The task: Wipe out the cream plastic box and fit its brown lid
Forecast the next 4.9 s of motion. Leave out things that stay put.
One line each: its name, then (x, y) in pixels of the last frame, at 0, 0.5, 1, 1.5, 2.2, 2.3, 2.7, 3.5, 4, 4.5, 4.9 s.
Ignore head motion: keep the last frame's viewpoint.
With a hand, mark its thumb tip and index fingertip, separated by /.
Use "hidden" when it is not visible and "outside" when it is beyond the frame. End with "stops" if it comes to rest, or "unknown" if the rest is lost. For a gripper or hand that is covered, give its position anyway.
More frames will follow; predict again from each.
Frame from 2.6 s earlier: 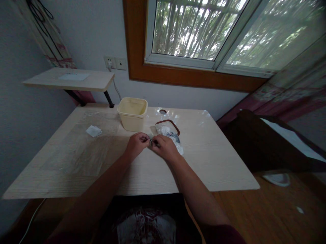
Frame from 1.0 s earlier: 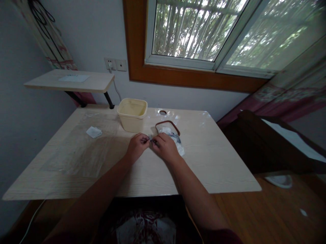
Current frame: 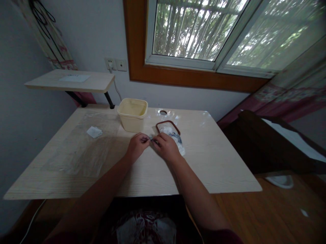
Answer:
clear plastic bag of white wipes: (172, 138) (170, 136) (172, 135) (171, 134) (170, 136) (169, 136) (168, 135) (167, 135) (166, 134) (161, 137) (158, 134)
left hand: (149, 140)/(149, 141) (147, 139)/(147, 139) (148, 139)/(148, 139) (148, 137)/(146, 137) (147, 137)/(145, 133) (148, 138)/(147, 132) (145, 137)/(146, 128) (137, 131)/(133, 130) (146, 139)/(141, 127) (136, 131)/(135, 135) (131, 129)/(131, 134)
right hand: (153, 142)/(152, 141) (153, 143)/(152, 142) (157, 140)/(156, 139) (157, 139)/(157, 139) (157, 141)/(154, 140) (158, 141)/(154, 140) (158, 141)/(154, 141) (157, 141)/(156, 140) (159, 141)/(158, 144) (164, 138)/(163, 143) (173, 133)/(170, 136)

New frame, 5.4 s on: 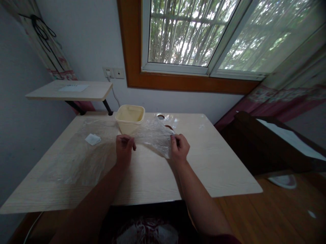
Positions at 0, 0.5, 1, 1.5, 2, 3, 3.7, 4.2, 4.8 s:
clear plastic bag of white wipes: (157, 138) (152, 145) (142, 155) (144, 152) (144, 149) (148, 148) (158, 128) (157, 95) (133, 111)
cream plastic box: (130, 120) (130, 120) (130, 120) (130, 120) (130, 120) (130, 120) (130, 120) (132, 128) (139, 141)
left hand: (133, 139)/(129, 140) (151, 149)/(150, 151) (140, 139)/(138, 133) (136, 135)/(134, 139) (138, 136)/(137, 136) (139, 139)/(137, 141) (122, 122)/(123, 117) (133, 131)/(132, 130) (140, 142)/(140, 139)
right hand: (172, 137)/(171, 139) (160, 149)/(158, 143) (157, 145)/(155, 136) (160, 142)/(160, 146) (157, 147)/(158, 139) (160, 144)/(159, 136) (168, 127)/(168, 126) (157, 101)/(157, 97) (143, 114)/(141, 113)

